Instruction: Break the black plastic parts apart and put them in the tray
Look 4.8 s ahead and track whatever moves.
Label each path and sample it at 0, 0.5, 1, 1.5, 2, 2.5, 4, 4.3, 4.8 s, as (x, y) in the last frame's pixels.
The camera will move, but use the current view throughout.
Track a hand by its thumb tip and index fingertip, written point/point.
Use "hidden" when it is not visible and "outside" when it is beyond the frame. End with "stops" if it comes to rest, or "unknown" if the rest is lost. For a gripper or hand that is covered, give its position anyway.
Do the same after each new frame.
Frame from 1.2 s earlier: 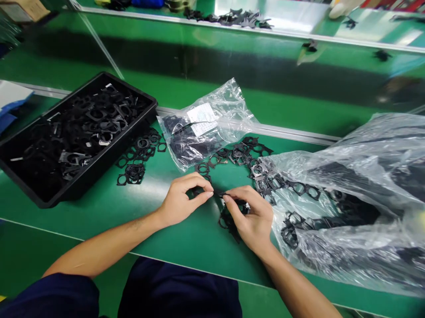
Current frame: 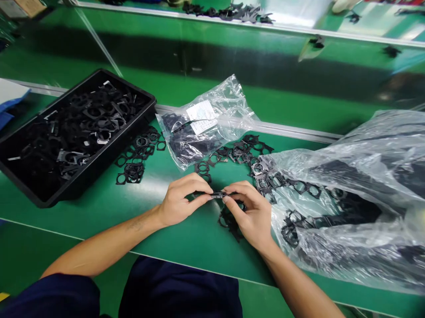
black plastic ring part: (217, 195) (218, 197) (218, 197) (217, 200) (211, 203) (219, 197) (219, 192) stops
left hand: (212, 194)/(214, 195) (212, 195)/(215, 199) (213, 197)/(214, 197) (215, 198)/(213, 200) (213, 200)/(210, 202) (216, 201)/(222, 192) (215, 193)/(212, 190) stops
right hand: (224, 194)/(223, 192) (225, 195)/(223, 192) (227, 193)/(221, 194) (220, 200)/(216, 201) (215, 199)/(212, 202) (225, 193)/(221, 190) (221, 194)/(227, 197) stops

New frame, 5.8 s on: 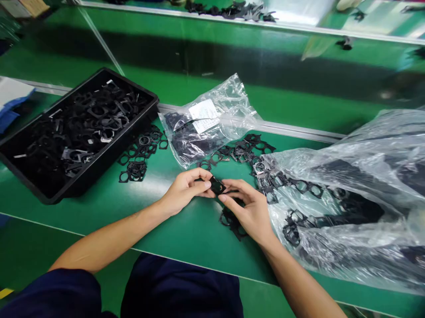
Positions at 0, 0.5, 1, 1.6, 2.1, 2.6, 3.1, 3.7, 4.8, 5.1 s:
black plastic ring part: (216, 185) (220, 190) (220, 193) (221, 193) (221, 195) (221, 194) (220, 201) (221, 198) (219, 193) (218, 189)
left hand: (217, 182)/(212, 180) (220, 190)/(215, 185) (219, 191)/(215, 186) (220, 192)/(217, 187) (218, 193)/(220, 191) (221, 193)/(219, 192) (220, 200)/(218, 199) (221, 199)/(220, 198) (220, 189)/(214, 189) (217, 186)/(213, 183)
right hand: (219, 193)/(220, 184) (222, 193)/(221, 194) (219, 194)/(221, 203) (223, 191)/(223, 203) (223, 193)/(224, 202) (222, 194)/(224, 198) (222, 196)/(226, 201) (224, 193)/(226, 193) (221, 195)/(225, 192) (227, 189)/(226, 187)

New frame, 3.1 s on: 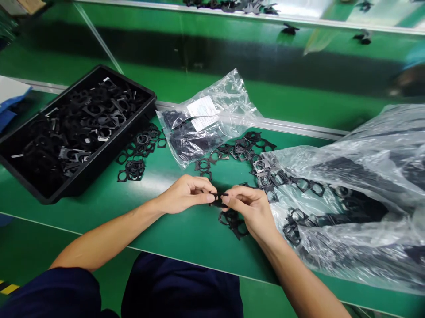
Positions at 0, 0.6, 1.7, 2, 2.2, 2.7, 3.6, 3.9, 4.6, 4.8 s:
black plastic ring part: (218, 200) (220, 197) (218, 192) (217, 188) (217, 189) (220, 189) (48, 131) hidden hidden hidden
black plastic ring part: hidden hidden hidden hidden hidden hidden (205, 185) (205, 185) (209, 193) (216, 176)
left hand: (219, 199)/(217, 198) (220, 198)/(219, 196) (219, 187)/(213, 188) (216, 184)/(212, 182) (213, 187)/(210, 184) (215, 189)/(215, 188) (67, 128)/(56, 116) (196, 183)/(205, 177) (209, 163)/(207, 166) (211, 172)/(209, 172)
right hand: (220, 195)/(225, 200) (223, 192)/(225, 192) (219, 194)/(224, 190) (226, 188)/(225, 186) (222, 197)/(223, 188) (225, 191)/(225, 193) (220, 192)/(210, 187) (212, 198)/(207, 201) (212, 197)/(207, 201) (222, 190)/(221, 194)

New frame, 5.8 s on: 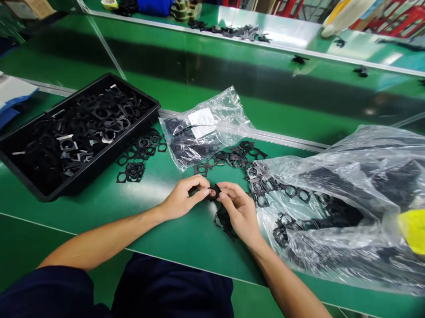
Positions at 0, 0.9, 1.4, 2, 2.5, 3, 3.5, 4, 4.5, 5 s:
left hand: (211, 189)/(209, 195) (208, 187)/(208, 188) (207, 187)/(208, 187) (208, 188)/(206, 189) (208, 186)/(204, 184) (207, 188)/(206, 186) (207, 189)/(207, 190) (206, 189)/(210, 188) (209, 195)/(212, 192) (207, 197)/(212, 200)
right hand: (218, 191)/(215, 186) (216, 193)/(219, 195) (215, 193)/(218, 195) (216, 193)/(216, 194) (217, 193)/(216, 195) (217, 193)/(216, 196) (216, 192)/(218, 196) (221, 192)/(220, 184) (223, 194)/(217, 192) (223, 194)/(216, 191)

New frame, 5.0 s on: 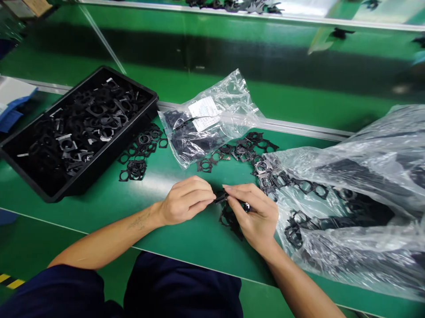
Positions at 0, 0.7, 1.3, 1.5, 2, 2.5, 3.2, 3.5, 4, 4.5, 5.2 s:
left hand: (211, 197)/(217, 200) (210, 202)/(215, 203) (211, 203)/(216, 206) (208, 194)/(213, 196) (214, 200)/(215, 196) (214, 197)/(215, 199) (215, 201)/(215, 200) (216, 195)/(218, 188) (217, 191)/(214, 188) (217, 201)/(213, 196) (219, 193)/(218, 189)
right hand: (229, 193)/(221, 191) (228, 195)/(220, 192) (228, 195)/(219, 193) (224, 196)/(220, 196) (222, 197)/(219, 198) (222, 198)/(213, 198) (219, 198)/(215, 201) (224, 193)/(222, 191) (222, 193)/(222, 198) (219, 193)/(223, 199) (219, 192)/(217, 197)

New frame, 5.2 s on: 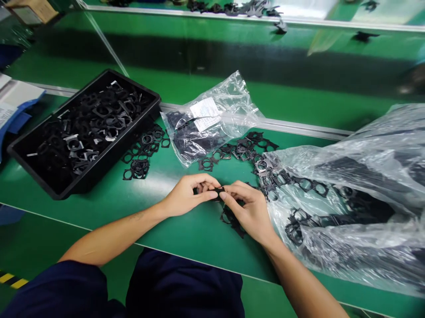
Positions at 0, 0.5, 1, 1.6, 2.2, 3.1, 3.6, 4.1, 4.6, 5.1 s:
right hand: (221, 190)/(218, 195) (218, 193)/(219, 185) (220, 190)/(218, 194) (221, 192)/(222, 199) (221, 192)/(226, 200) (220, 190)/(223, 200) (221, 192)/(222, 189) (219, 190)/(218, 188) (223, 187)/(223, 186) (221, 192)/(219, 190)

